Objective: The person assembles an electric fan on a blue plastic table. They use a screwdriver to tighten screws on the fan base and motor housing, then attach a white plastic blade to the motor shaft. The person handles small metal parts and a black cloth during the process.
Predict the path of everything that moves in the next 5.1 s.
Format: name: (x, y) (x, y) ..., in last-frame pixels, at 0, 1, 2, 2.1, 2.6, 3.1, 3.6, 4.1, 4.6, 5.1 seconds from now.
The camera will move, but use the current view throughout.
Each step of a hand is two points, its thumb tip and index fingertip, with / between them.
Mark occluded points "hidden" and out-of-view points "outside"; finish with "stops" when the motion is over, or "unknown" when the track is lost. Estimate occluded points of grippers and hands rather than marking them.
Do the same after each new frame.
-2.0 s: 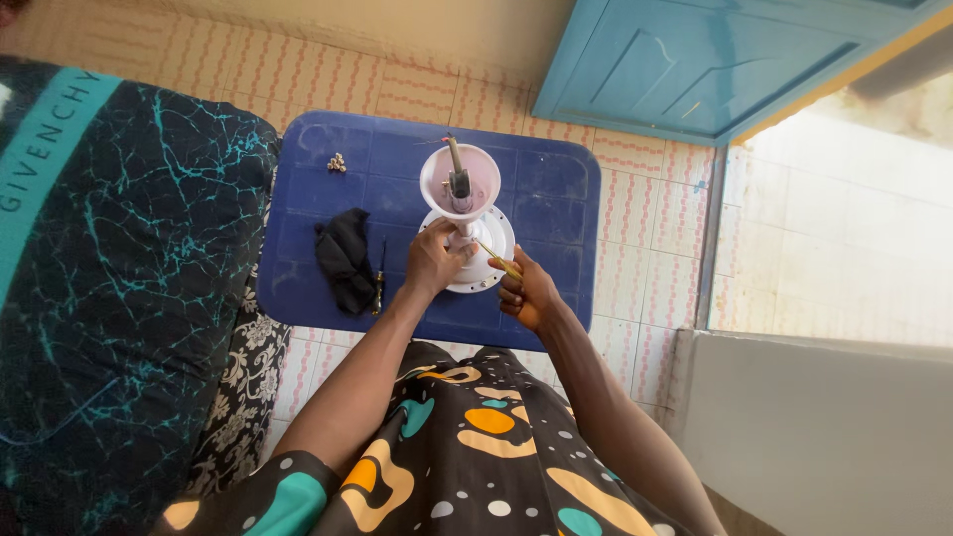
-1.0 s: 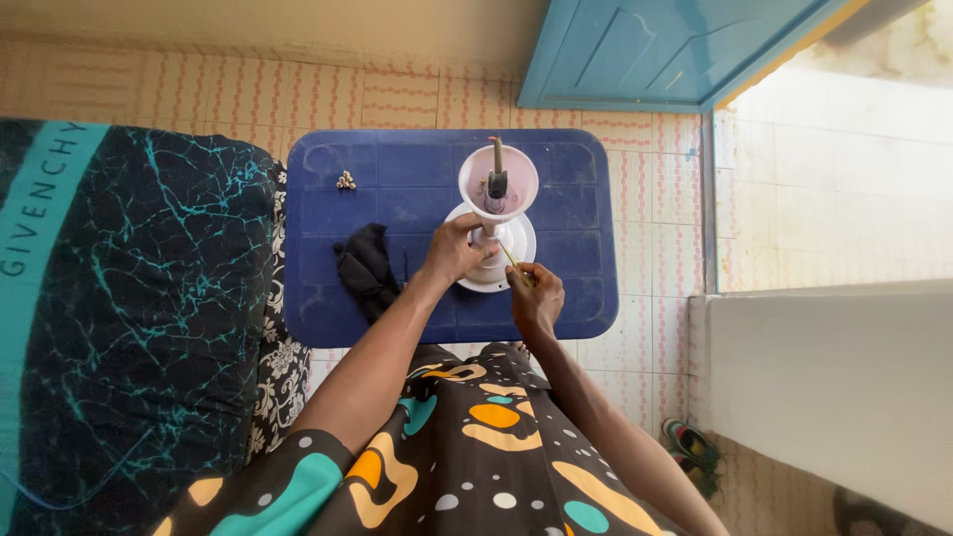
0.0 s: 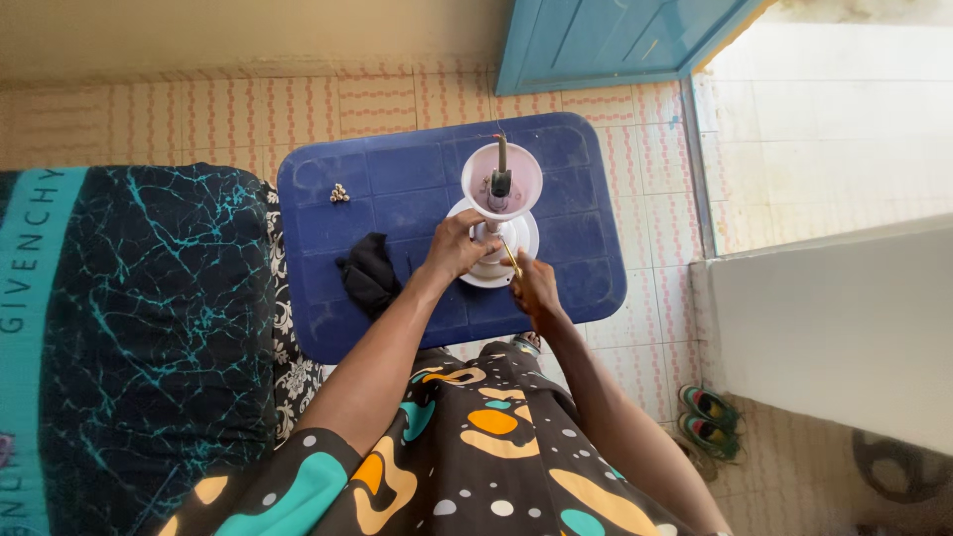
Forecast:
white ceiling fan motor with rod and canopy: (494, 225) (493, 225) (475, 228) (473, 231) (468, 229) (475, 224) stops
yellow screwdriver: (514, 262) (502, 265) (513, 241) (510, 240) (513, 254) (504, 259) (512, 265) (506, 256) stops
left hand: (499, 246)/(497, 221) (496, 248)/(497, 222) (499, 246)/(466, 243) (496, 244)/(457, 233) (473, 246)/(460, 229) (475, 243)/(466, 222) (474, 244)/(466, 222) (478, 244)/(473, 220) (480, 247)/(476, 223) (479, 249)/(463, 258)
right hand: (517, 253)/(502, 269) (509, 258)/(492, 264) (518, 251)/(509, 233) (516, 248)/(508, 234) (512, 246)/(512, 253) (508, 257)/(492, 260) (516, 250)/(499, 257) (503, 259)/(508, 267) (502, 264)/(500, 278) (502, 265)/(497, 273)

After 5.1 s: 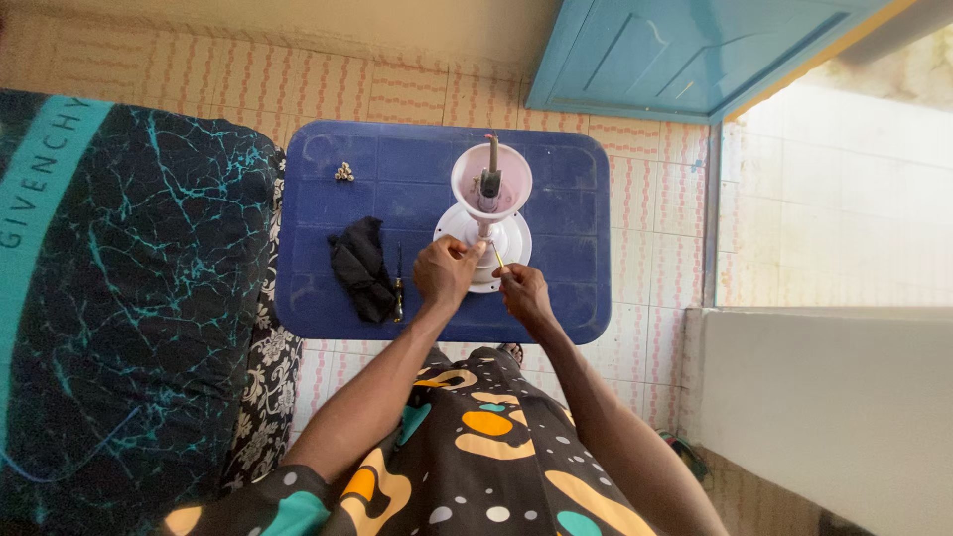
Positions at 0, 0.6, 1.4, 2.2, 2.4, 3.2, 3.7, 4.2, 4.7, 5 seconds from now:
left hand: (482, 248)/(465, 255) (480, 238)/(466, 221) (491, 237)/(485, 242) stops
right hand: (503, 268)/(496, 275) (496, 274)/(494, 289) (488, 281)/(493, 283) (501, 281)/(506, 283) (507, 274)/(491, 286) (502, 275)/(508, 278) (512, 269)/(505, 279) (511, 267)/(504, 277) (514, 269)/(511, 271) (518, 269)/(513, 272)

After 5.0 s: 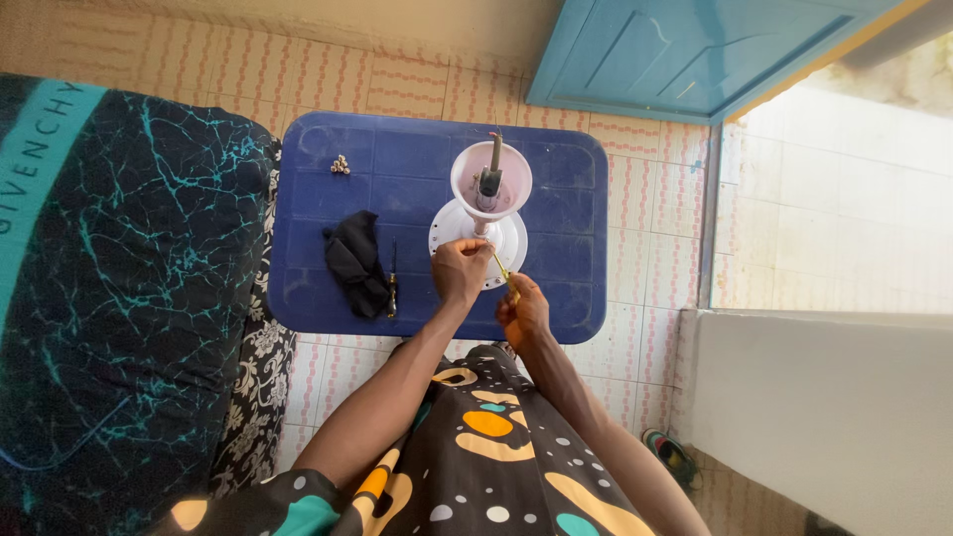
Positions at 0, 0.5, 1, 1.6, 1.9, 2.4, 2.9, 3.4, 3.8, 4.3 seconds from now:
yellow screwdriver: (505, 275) (508, 278) (507, 282) (515, 286) (507, 272) (479, 283) (406, 244) (355, 205) stops
small metal screw: hidden hidden hidden hidden (482, 289) hidden hidden hidden hidden (312, 192)
left hand: (491, 245)/(486, 246) (492, 242)/(483, 247) (489, 244)/(484, 250) (482, 260)/(487, 258) (481, 276)/(488, 272) (456, 302)/(457, 294) (376, 259)/(373, 251) (329, 210)/(327, 209) stops
right hand: (516, 272)/(510, 275) (520, 275)/(513, 275) (513, 276)/(508, 281) (514, 292)/(506, 302) (489, 278)/(486, 285) (464, 296)/(465, 306) (393, 258)/(394, 269) (339, 221)/(345, 223) (338, 217)/(346, 217) (337, 218)/(347, 215)

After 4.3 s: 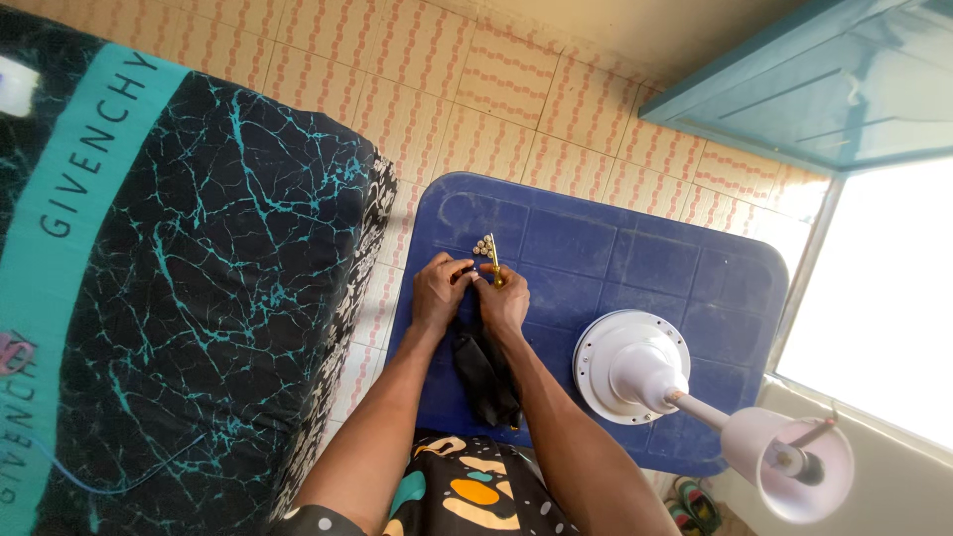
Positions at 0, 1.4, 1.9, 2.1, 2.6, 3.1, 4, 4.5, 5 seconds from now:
white ceiling fan motor with rod and canopy: (677, 398) (677, 398) (645, 376) (642, 379) (659, 416) (657, 418) (632, 376) (650, 377) (639, 351)
yellow screwdriver: (494, 265) (600, 400) (659, 384) (666, 390) (669, 391) (667, 387) (658, 373) (660, 351) (667, 362)
small metal screw: (474, 270) (502, 328) stops
left hand: (474, 274)/(469, 261) (600, 386)/(589, 363) (666, 372)/(628, 347) (657, 376)/(627, 348) (692, 410)/(669, 362) (683, 428)/(635, 334) (700, 337)/(607, 280) (720, 378)/(666, 283) (637, 324)/(637, 328)
right hand: (476, 277)/(484, 270) (596, 412)/(602, 398) (664, 403)/(655, 379) (672, 412)/(661, 385) (672, 409)/(664, 382) (674, 407)/(665, 379) (637, 385)/(654, 352) (645, 351)/(641, 338) (652, 361)/(645, 365)

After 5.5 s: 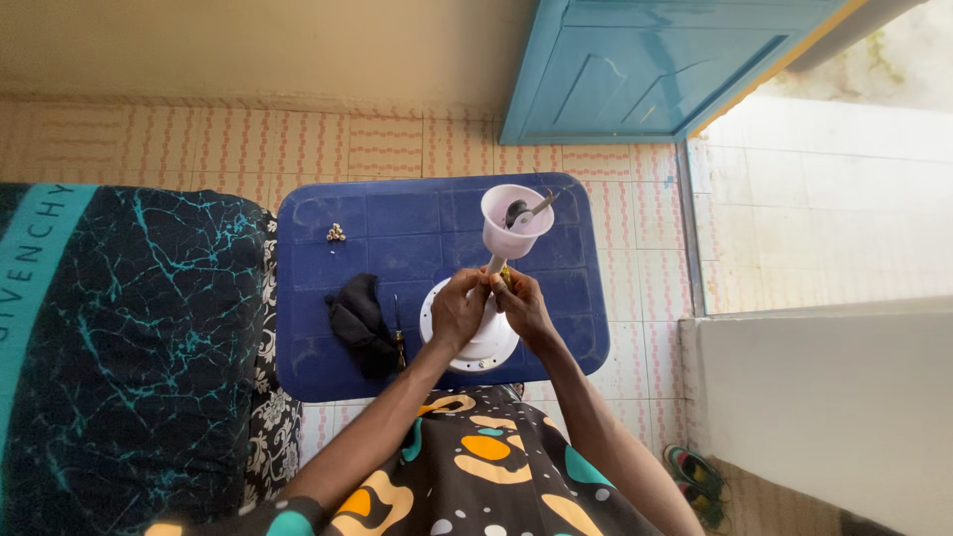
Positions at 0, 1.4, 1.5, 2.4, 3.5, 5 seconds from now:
yellow screwdriver: (505, 274) (534, 254) (534, 253) (525, 248) (529, 258) (524, 250)
left hand: (490, 278)/(492, 282) (498, 257)/(493, 274) stops
right hand: (494, 274)/(481, 275) (541, 261)/(539, 257) (539, 255)/(537, 253) (542, 238)/(527, 242) (525, 262)/(527, 246) (521, 252)/(527, 238)

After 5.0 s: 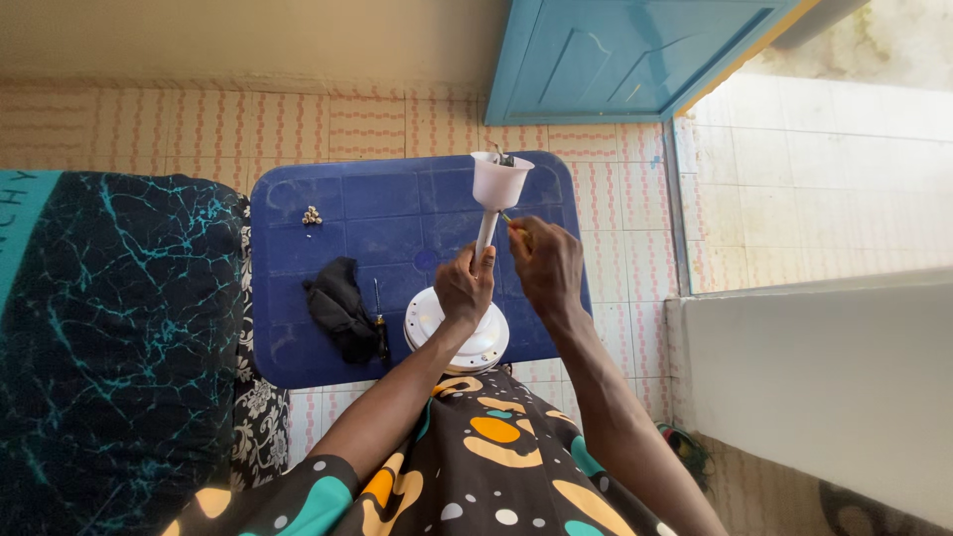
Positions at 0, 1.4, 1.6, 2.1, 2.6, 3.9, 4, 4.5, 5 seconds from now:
yellow screwdriver: (515, 228) (528, 224) (527, 227) (527, 221) (530, 220) (522, 230) (524, 229) (519, 232) (501, 256)
right hand: (512, 230)/(518, 216) (519, 222)/(533, 190) (521, 223)/(535, 194) (526, 215)/(542, 193) (527, 229)/(544, 195) (514, 229)/(534, 192) (518, 218)/(531, 196) (514, 232)/(529, 198) (506, 243)/(506, 237)

